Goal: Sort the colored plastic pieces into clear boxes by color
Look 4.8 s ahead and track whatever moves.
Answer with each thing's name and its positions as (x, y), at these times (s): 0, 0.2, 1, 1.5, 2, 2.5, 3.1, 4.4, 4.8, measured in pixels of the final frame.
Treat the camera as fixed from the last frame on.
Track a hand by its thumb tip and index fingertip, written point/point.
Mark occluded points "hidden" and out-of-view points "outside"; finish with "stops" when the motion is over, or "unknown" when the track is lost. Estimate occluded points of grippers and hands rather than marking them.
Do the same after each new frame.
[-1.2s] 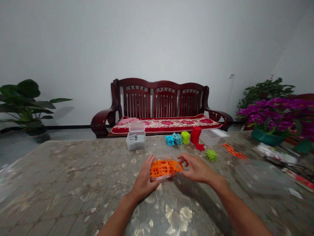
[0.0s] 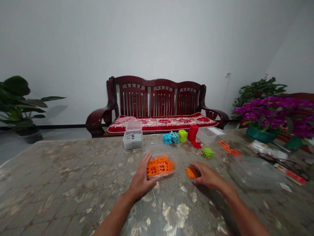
orange solid square piece: (191, 172) (190, 172) (164, 158) (154, 161) hidden hidden (164, 155) stops
left hand: (157, 175)/(151, 155) (157, 174)/(151, 155) (158, 175)/(151, 155) (158, 176)/(153, 156) (158, 176)/(154, 159) (158, 177)/(157, 162) (156, 175)/(152, 157) stops
right hand: (195, 180)/(189, 165) (194, 179)/(188, 165) (169, 164)/(165, 150) (159, 165)/(156, 162) (160, 166)/(157, 164) (165, 163)/(161, 162) (175, 166)/(174, 159) (168, 166)/(163, 164) (170, 164)/(166, 157)

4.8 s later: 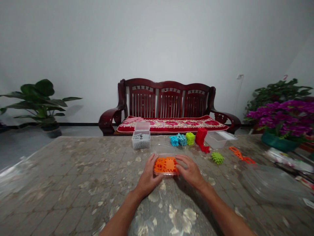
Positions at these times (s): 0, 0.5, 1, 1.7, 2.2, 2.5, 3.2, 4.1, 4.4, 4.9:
clear box of orange pieces: (166, 167) (167, 164) (167, 161) (165, 156) (166, 154) (167, 157) (153, 163) (165, 145) (162, 143) (162, 141)
clear plastic lid: (164, 144) (164, 144) (164, 144) (164, 144) (164, 144) (164, 144) (161, 145) (178, 164) stops
left hand: (162, 173)/(158, 157) (160, 173)/(165, 170) (161, 165)/(162, 168) (161, 162)/(161, 163) (161, 160)/(162, 161) (161, 161)/(162, 163) (145, 169)/(145, 172) (158, 148)/(159, 149) (158, 146)/(158, 147) (157, 145)/(158, 145)
right hand: (177, 166)/(173, 159) (184, 166)/(183, 159) (184, 168)/(181, 165) (183, 169)/(179, 166) (183, 169)/(179, 167) (183, 170)/(179, 167) (172, 162)/(167, 153) (191, 175)/(185, 175) stops

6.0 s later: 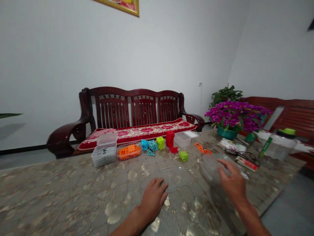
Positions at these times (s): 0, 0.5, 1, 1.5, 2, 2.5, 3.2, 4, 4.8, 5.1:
clear plastic lid: (176, 177) (182, 178) stops
clear plastic box: (216, 168) (219, 169) (196, 160) (131, 190) (132, 188) (133, 187) (133, 185) (129, 184) (134, 182) (133, 183)
clear plastic lid: (217, 164) (220, 164) (196, 158) (131, 187) (134, 185) (134, 185) (135, 183) (132, 181) (138, 177) (138, 178)
left hand: (165, 193)/(169, 185) (165, 199)/(171, 185) (152, 192)/(153, 180) (122, 178)/(118, 168) (121, 180)/(119, 169) (119, 179)/(117, 171) (116, 176)/(118, 170) unknown
right hand: (220, 168)/(217, 161) (237, 165)/(238, 167) (210, 164)/(213, 164) (136, 212)/(139, 215) (125, 209)/(125, 209) (123, 213)/(122, 208) (126, 201)/(125, 207) (135, 189)/(130, 195) (135, 188)/(130, 188) (134, 189)/(130, 194)

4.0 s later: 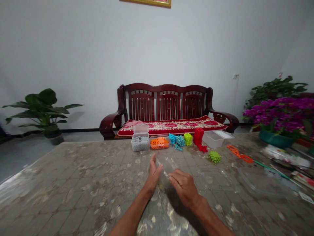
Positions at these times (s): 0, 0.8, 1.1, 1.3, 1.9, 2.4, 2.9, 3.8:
clear plastic lid: (166, 169) (170, 167) (170, 168) (170, 168) (171, 168) (172, 168) (170, 169) (174, 166)
right hand: (170, 177)/(165, 180) (170, 176)/(165, 175) (170, 177)/(165, 180) (169, 177)/(164, 180) (170, 176)/(165, 181) (174, 177)/(170, 183) (176, 176)/(172, 183) (182, 168)/(180, 175)

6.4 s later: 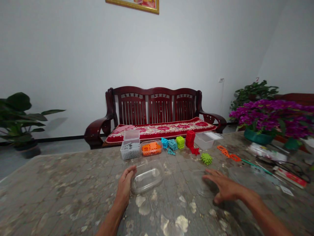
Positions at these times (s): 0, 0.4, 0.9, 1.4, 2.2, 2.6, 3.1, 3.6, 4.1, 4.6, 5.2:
clear plastic box: (146, 179) (147, 179) (148, 179) (148, 179) (148, 179) (148, 179) (150, 181) (149, 184) (151, 184) stops
stack of teal pieces: (172, 145) (172, 145) (172, 145) (170, 145) (171, 146) (169, 152) (170, 177) (177, 182) (176, 183) (172, 186) (172, 186)
left hand: (135, 170)/(136, 168) (136, 170)/(136, 169) (136, 170)/(136, 170) (135, 171)/(136, 170) (135, 171)/(136, 170) (136, 171)/(136, 170) (137, 172)/(138, 171) (139, 175)/(139, 169) (144, 201)/(145, 170) (144, 199)/(143, 170) (144, 198)/(143, 170)
right hand: (217, 198)/(203, 178) (185, 156)/(179, 141) (175, 152)/(168, 137) (177, 152)/(170, 143) (176, 152)/(168, 144) (173, 157)/(169, 153) (178, 179)/(171, 170) (185, 190)/(175, 162) (183, 182)/(175, 168) (188, 182)/(183, 166) (183, 182)/(176, 166)

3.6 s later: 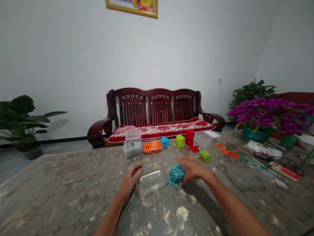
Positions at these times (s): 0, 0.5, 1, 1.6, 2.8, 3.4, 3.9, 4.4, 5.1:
teal solid square piece: hidden hidden hidden hidden (178, 172) (167, 168) (160, 179) (160, 179) hidden
teal square piece: hidden hidden hidden hidden hidden hidden hidden (177, 173) (159, 179)
left hand: (142, 170)/(141, 166) (147, 194)/(147, 166) (146, 192)/(145, 166) (146, 192)/(145, 166) (149, 193)/(146, 167) stops
right hand: (185, 184)/(175, 159) (183, 177)/(176, 164) (188, 177)/(183, 162) (183, 177)/(176, 162) (182, 181)/(176, 165) (170, 175)/(163, 161) (181, 172)/(175, 162) (184, 178)/(176, 166) (164, 175)/(154, 177)

